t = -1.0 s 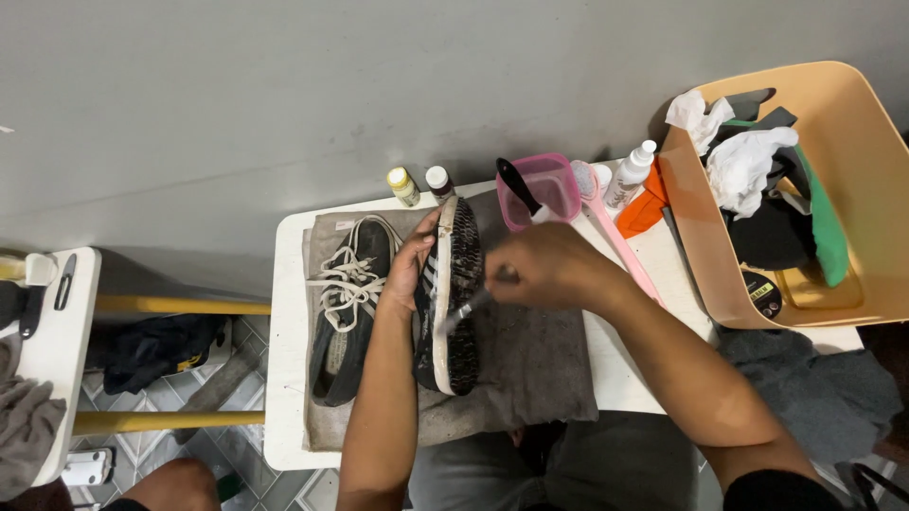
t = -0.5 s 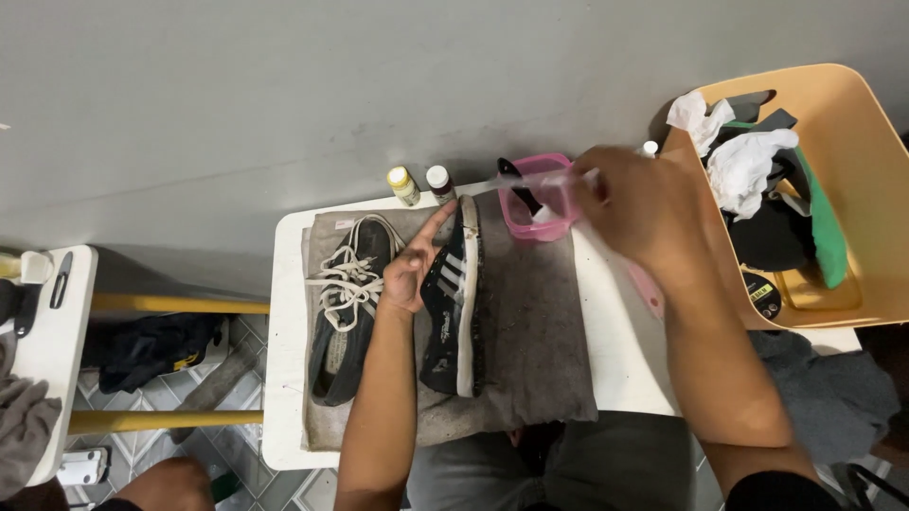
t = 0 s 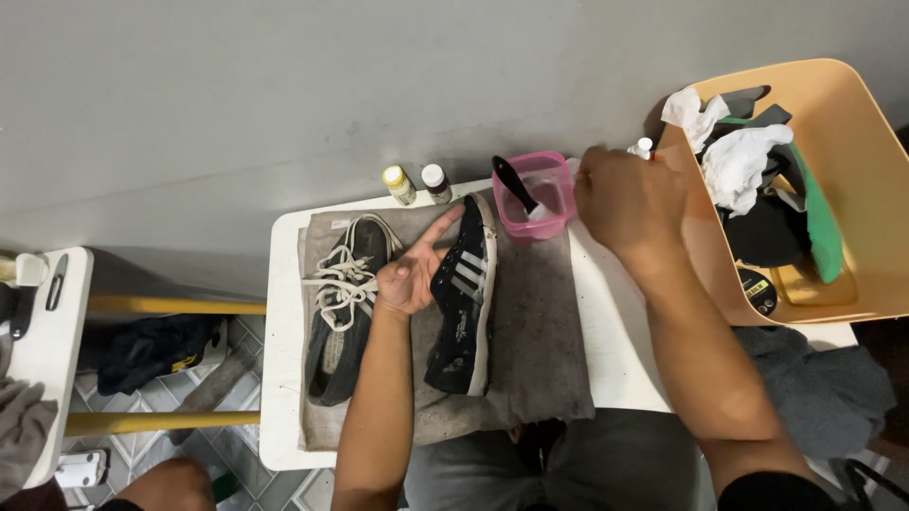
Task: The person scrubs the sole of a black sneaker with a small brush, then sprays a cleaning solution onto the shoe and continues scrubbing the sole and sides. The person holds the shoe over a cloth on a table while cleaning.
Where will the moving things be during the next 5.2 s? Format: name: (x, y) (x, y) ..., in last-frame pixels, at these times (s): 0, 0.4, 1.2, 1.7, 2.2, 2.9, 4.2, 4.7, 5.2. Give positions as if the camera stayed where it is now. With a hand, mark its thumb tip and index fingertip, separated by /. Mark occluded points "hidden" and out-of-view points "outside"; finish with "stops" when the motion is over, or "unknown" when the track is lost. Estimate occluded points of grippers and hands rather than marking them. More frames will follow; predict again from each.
small clear-handled toothbrush: (515, 225) (513, 262) (511, 252) (591, 167) hidden hidden hidden hidden hidden
white spray bottle: (641, 149) (641, 149) (641, 149) (641, 149) (624, 165) (786, 205) (574, 362) (522, 340) (508, 304)
left hand: (408, 271)/(460, 210) (406, 269)/(458, 210) (408, 267)/(458, 211) (397, 266)/(439, 201) stops
right hand: (589, 179)/(591, 178) (540, 249)/(540, 245) (541, 240)/(536, 237) (588, 178)/(593, 161) (620, 179)/(640, 142) (716, 183)/(727, 90) (562, 316)/(589, 252) (526, 308)/(519, 267) (520, 286)/(504, 243)

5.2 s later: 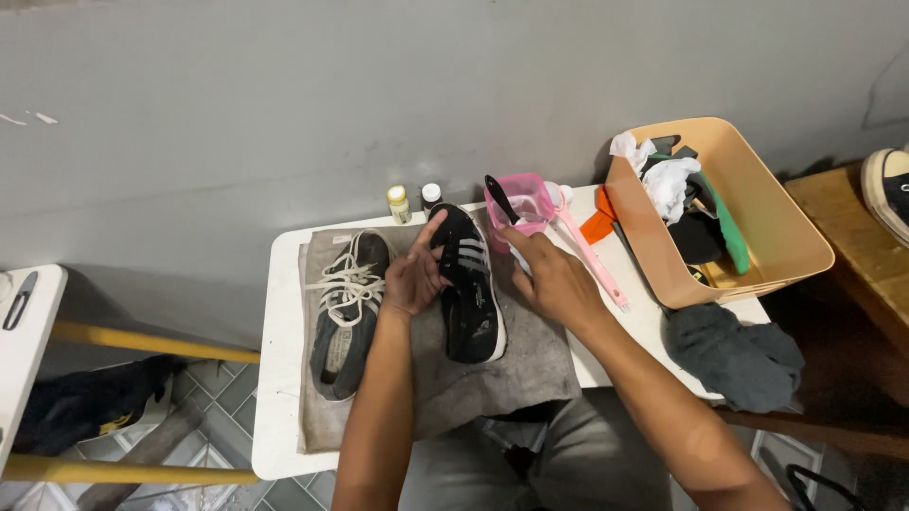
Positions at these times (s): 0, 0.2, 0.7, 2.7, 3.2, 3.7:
white spray bottle: (520, 260) (526, 244) (625, 159) (589, 180) stops
right hand: (517, 267)/(504, 231) (519, 254)/(507, 217) (611, 177)/(645, 119) unknown

